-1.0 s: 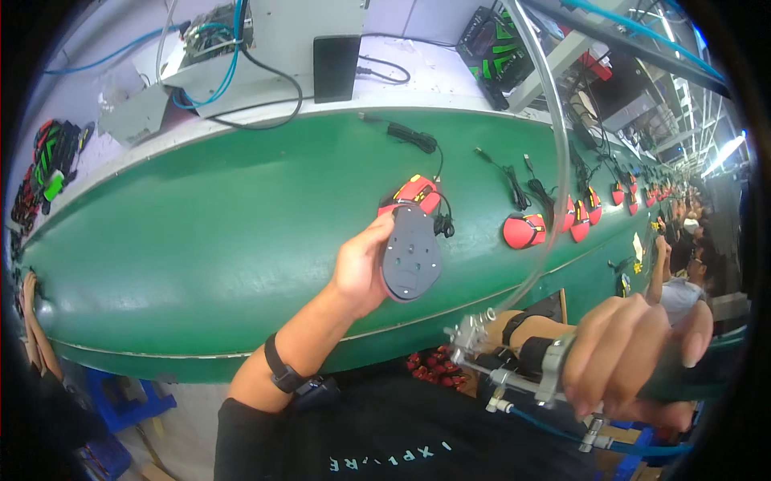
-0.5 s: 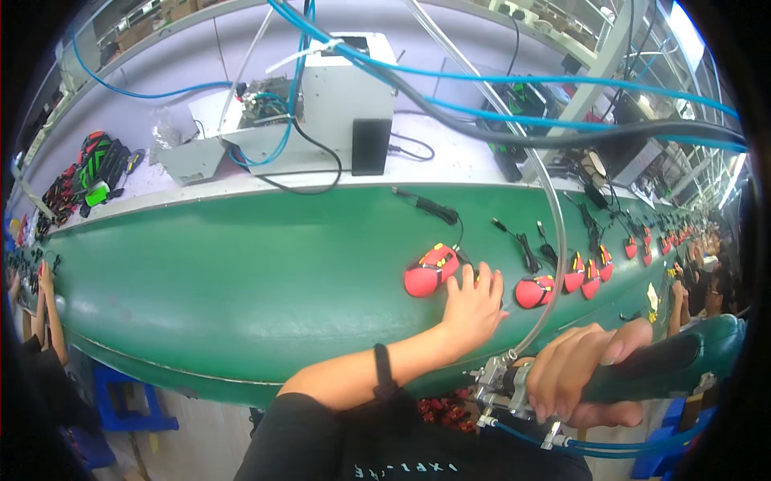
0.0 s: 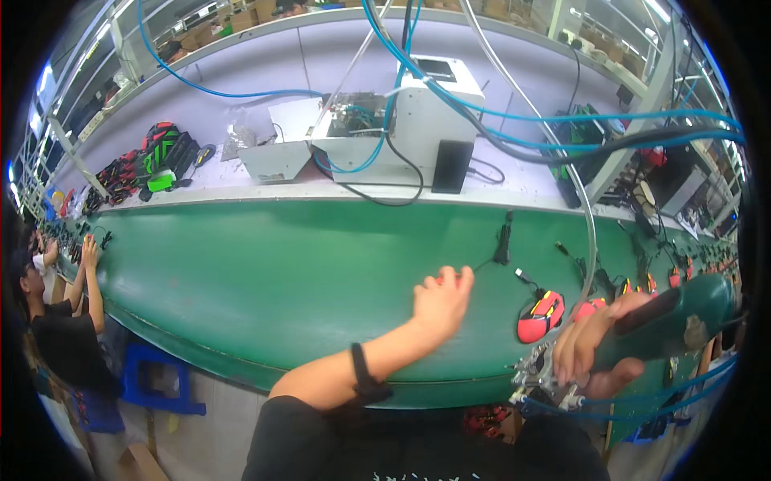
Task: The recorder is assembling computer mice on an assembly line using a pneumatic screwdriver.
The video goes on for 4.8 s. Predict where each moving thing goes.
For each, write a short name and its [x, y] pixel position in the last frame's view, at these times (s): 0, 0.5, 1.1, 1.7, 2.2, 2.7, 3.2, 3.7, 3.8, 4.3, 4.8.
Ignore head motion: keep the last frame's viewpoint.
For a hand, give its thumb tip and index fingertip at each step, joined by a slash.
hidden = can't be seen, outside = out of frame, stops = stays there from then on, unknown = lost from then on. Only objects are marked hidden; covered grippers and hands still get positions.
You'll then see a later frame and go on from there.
green pneumatic screwdriver: [626, 337] [522, 305] [493, 296] [484, 291] [494, 292] [486, 295] [475, 314] [476, 315] [472, 312] [530, 334] [472, 319]
red and black wired mouse: [463, 298] [420, 320] [422, 330] [424, 333] [428, 336] [431, 340] [411, 311] [410, 311] [413, 311] [419, 317] [432, 324]
left hand: [448, 308]/[456, 274] [431, 317]/[433, 294] [433, 319]/[438, 307] [434, 324]/[440, 309] [436, 326]/[441, 312] [442, 331]/[443, 314] [401, 286]/[420, 283] [401, 284]/[418, 279] [404, 284]/[421, 278] [414, 295]/[426, 286] [426, 304]/[441, 293]
right hand: [640, 377]/[616, 306] [611, 365]/[602, 252] [564, 361]/[554, 258] [555, 359]/[542, 260] [570, 360]/[553, 249] [562, 347]/[541, 253] [543, 374]/[534, 270] [535, 367]/[531, 273] [539, 360]/[528, 266] [596, 377]/[614, 275] [537, 384]/[531, 293]

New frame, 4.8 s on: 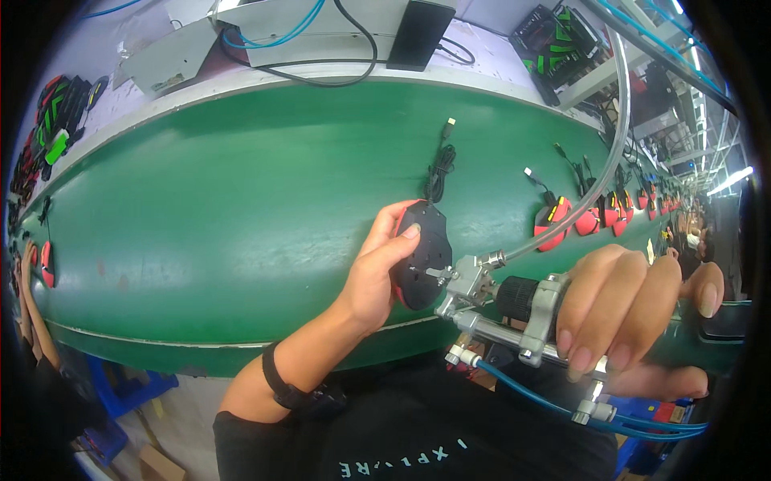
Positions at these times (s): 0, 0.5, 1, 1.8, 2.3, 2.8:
green pneumatic screwdriver: [596, 313] [620, 321] [582, 316] [639, 317] [708, 158] [708, 158]
red and black wired mouse: [422, 255] [399, 247] [403, 230] [400, 230] [421, 219] [527, 279]
left hand: [412, 228]/[425, 206] [389, 213]/[400, 196] [376, 197]/[397, 182] [388, 206]/[391, 179] [428, 236]/[409, 177] [468, 380]/[453, 307]
right hand: [673, 409]/[711, 290] [704, 374]/[722, 255] [661, 395]/[636, 349] [700, 387]/[721, 247] [665, 284]/[675, 238] [547, 419]/[572, 346]

